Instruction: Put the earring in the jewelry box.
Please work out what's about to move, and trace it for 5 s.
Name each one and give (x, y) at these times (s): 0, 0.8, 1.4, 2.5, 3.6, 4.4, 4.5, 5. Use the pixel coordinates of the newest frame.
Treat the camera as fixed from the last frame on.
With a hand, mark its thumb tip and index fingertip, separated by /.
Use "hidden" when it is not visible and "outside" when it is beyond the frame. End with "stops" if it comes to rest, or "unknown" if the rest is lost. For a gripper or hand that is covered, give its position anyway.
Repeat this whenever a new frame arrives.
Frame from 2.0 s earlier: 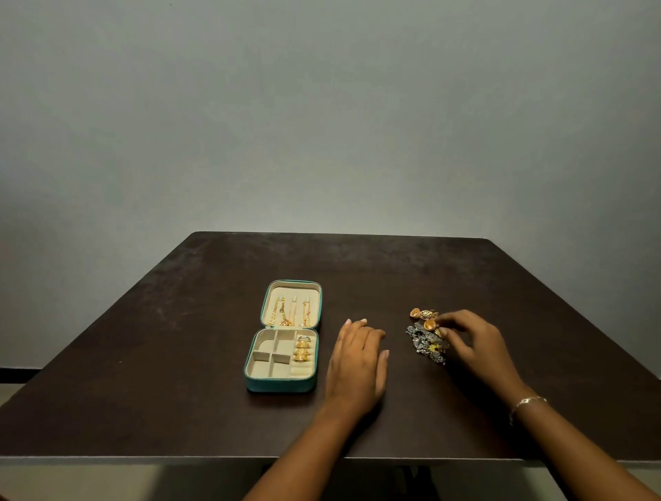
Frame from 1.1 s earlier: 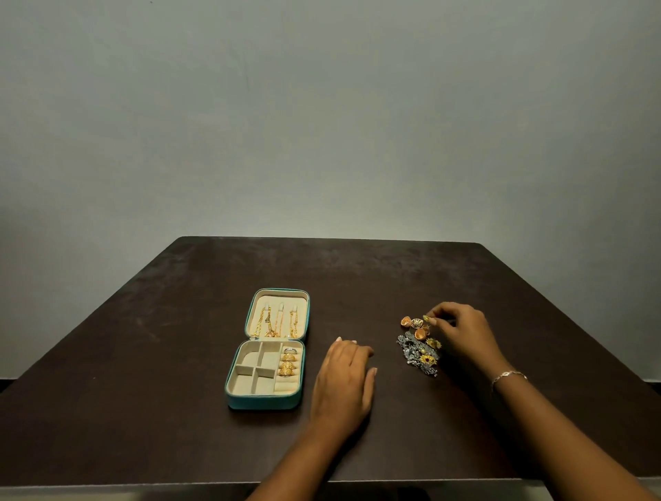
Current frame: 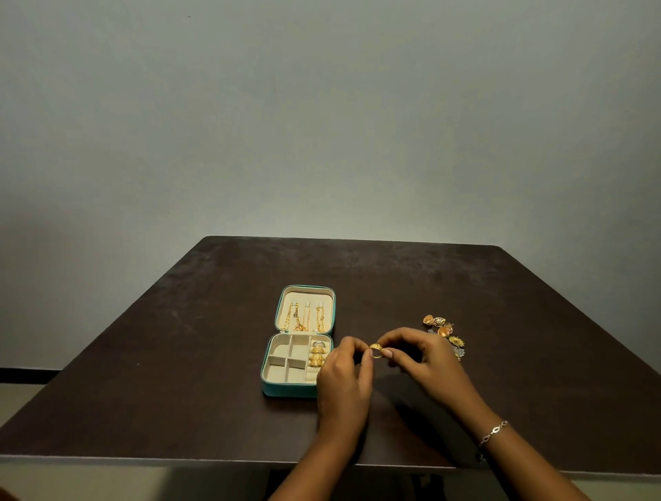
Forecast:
gold ring: (376, 351) (326, 356) (312, 369) (308, 369) (310, 370) (312, 373) stops
left hand: (369, 350)/(370, 352) (286, 363)/(295, 350) (292, 377)/(303, 369) (291, 382)/(301, 372) stops
right hand: (383, 351)/(375, 347) (329, 359)/(324, 349) (318, 370)/(313, 359) (314, 375)/(313, 366) (320, 374)/(314, 366) (327, 386)/(315, 360) (325, 399)/(312, 364) (333, 398)/(317, 356)

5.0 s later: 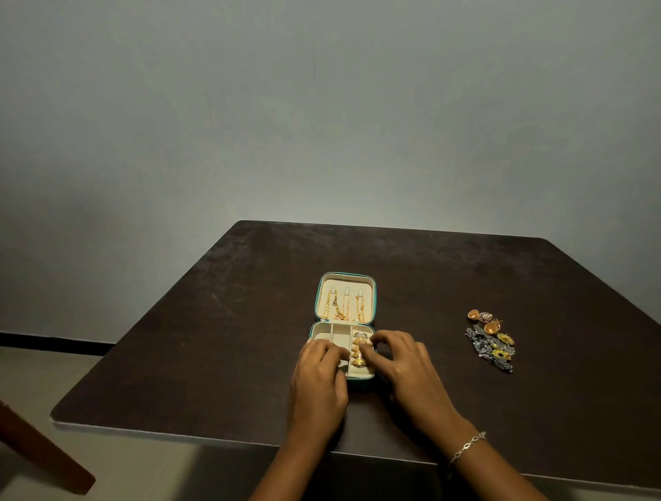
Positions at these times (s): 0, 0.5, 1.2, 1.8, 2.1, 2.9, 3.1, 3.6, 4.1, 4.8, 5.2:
gold and green earring: (505, 339) (505, 339) (505, 339) (505, 339) (505, 339) (505, 339) (505, 339) (505, 339) (505, 339) (505, 342) (523, 340)
left hand: (334, 374)/(347, 361) (333, 370)/(347, 357) (342, 355)/(346, 346) (341, 334)/(347, 326) (348, 346)/(343, 331) (352, 352)/(352, 341) (350, 348)/(350, 338) (358, 345)/(355, 328) (460, 351)/(450, 336) (467, 349)/(466, 337) (471, 353)/(471, 340)
right hand: (375, 388)/(360, 345) (368, 366)/(361, 331) (420, 389)/(387, 347) (445, 365)/(428, 347) (374, 328)/(367, 319) (359, 322)/(357, 314) (360, 321)/(357, 313) (436, 367)/(424, 359) (511, 367)/(503, 361) (499, 341)/(495, 337) (520, 336)/(520, 327)

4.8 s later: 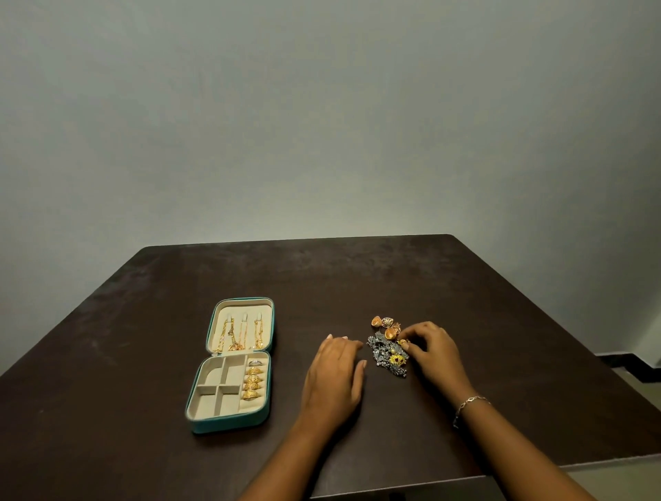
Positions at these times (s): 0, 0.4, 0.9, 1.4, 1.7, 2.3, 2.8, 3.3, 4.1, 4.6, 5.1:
gold and green earring: (405, 344) (414, 341) (369, 365) (368, 368) (362, 372) (362, 371) (358, 371) (338, 360) (343, 360) (341, 360) (346, 366)
gold and green earring: (397, 359) (397, 359) (397, 359) (397, 359) (397, 359) (397, 359) (397, 359) (397, 359) (406, 355) (413, 349) (396, 357)
left hand: (363, 360)/(363, 347) (365, 364)/(365, 351) (367, 364)/(368, 349) (364, 368)/(366, 366) (356, 366)/(359, 366) (360, 368)/(362, 364) (357, 370)/(362, 360) (345, 363)/(348, 353) (347, 360)/(350, 350) (345, 359)/(349, 349) (344, 355)/(352, 350)
right hand: (401, 344)/(396, 340) (415, 337)/(412, 329) (367, 372)/(363, 352) (364, 377)/(363, 353) (363, 372)/(357, 363) (362, 380)/(358, 360) (361, 383)/(359, 358) (419, 348)/(415, 341) (409, 356)/(407, 353) (418, 348)/(411, 342) (399, 353)/(390, 343)

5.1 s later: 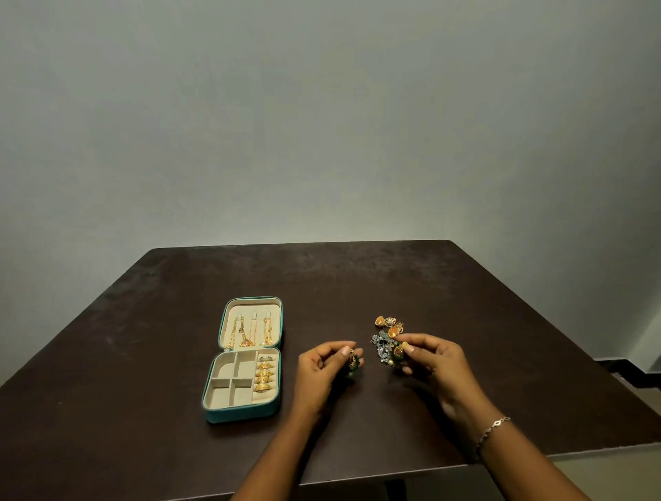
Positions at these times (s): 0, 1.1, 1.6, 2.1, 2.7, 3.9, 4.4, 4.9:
gold and green earring: (352, 362) (209, 370) (206, 380) (202, 382) (196, 386) (205, 379) (232, 362) (243, 369)
gold and green earring: (400, 353) (296, 356) (242, 360) (238, 373) (241, 372) hidden (244, 370) (244, 370)
left hand: (350, 352)/(358, 346) (206, 373)/(215, 357) (205, 381)/(213, 367) (203, 382)/(210, 368) (202, 382)/(206, 365) (210, 386)/(196, 358) (212, 388)/(206, 360) (214, 389)/(214, 362)
right hand: (402, 350)/(394, 340) (302, 350)/(295, 345) (249, 355)/(238, 354) (242, 367)/(232, 368) (242, 354)/(234, 356) (220, 370)/(207, 370) (238, 350)/(224, 350) (251, 354)/(244, 352)

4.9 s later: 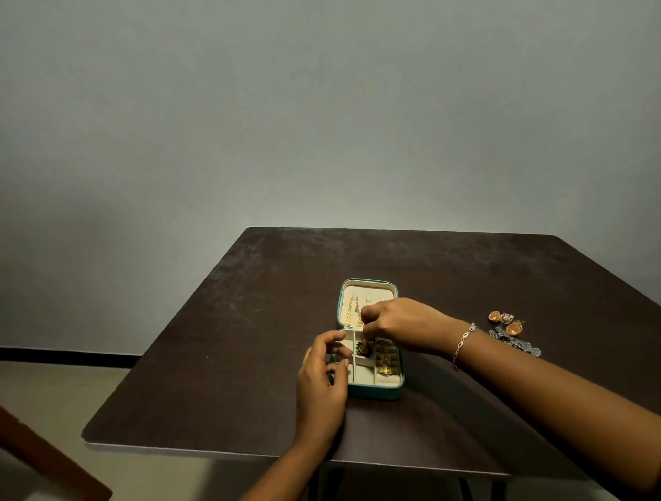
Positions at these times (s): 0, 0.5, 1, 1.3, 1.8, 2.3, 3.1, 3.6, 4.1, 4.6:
silver dangling earring: (492, 334) (492, 334) (492, 334) (492, 334) (492, 334) (492, 334) (492, 334) (482, 344) (471, 345) (468, 342)
silver dangling earring: (499, 330) (499, 330) (499, 330) (499, 330) (499, 330) (499, 330) hidden hidden hidden (514, 320)
long silver earring: (527, 347) (527, 347) (527, 347) (527, 347) (527, 347) (527, 347) (515, 344) (505, 340) (505, 348) (505, 348)
left hand: (346, 360)/(350, 335) (341, 361)/(346, 335) (338, 360)/(347, 341) (356, 359)/(366, 347) (480, 366)/(489, 345) (501, 352)/(506, 338) (512, 346)/(511, 333) (495, 341)/(494, 344) (479, 339)/(490, 332) (486, 340)/(491, 332)
right hand: (374, 332)/(363, 329) (364, 345)/(347, 337) (390, 345)/(384, 337) (458, 379)/(456, 376) (536, 367)/(537, 365) (530, 355)/(522, 340) (512, 336)/(516, 338) (507, 328)/(504, 325) (492, 315)/(497, 323) (508, 311)/(508, 317)

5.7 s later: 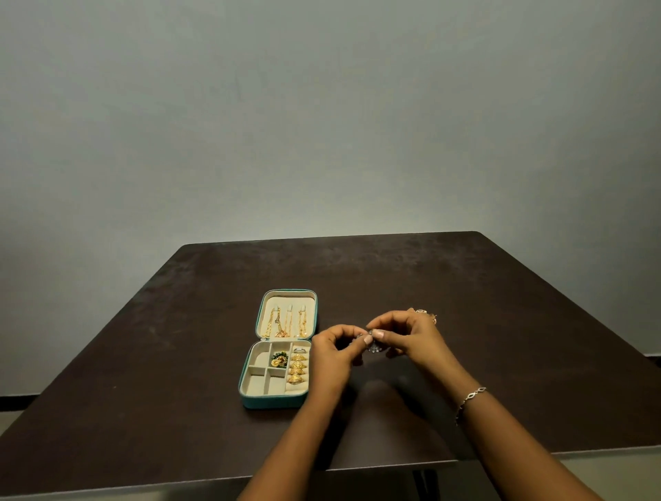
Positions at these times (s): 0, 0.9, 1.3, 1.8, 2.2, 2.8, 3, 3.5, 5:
silver dangling earring: (368, 339) (238, 363) (237, 363) (236, 361) (245, 360) (253, 385) stops
silver dangling earring: (376, 345) (258, 377) (251, 395) stops
left hand: (370, 336)/(371, 334) (228, 359)/(235, 346) (225, 360)/(232, 347) (227, 358)/(231, 344) (226, 348)/(227, 334) (231, 370)/(235, 362) (233, 372)/(238, 363) (233, 373)/(239, 366) (394, 349)/(397, 345)
right hand: (371, 332)/(367, 328) (260, 372)/(256, 364) (250, 389)/(243, 387) (250, 367)/(246, 361) (246, 355)/(238, 349) (266, 382)/(254, 384) (259, 395)/(253, 393) (263, 378)/(247, 364) (430, 365)/(428, 350)

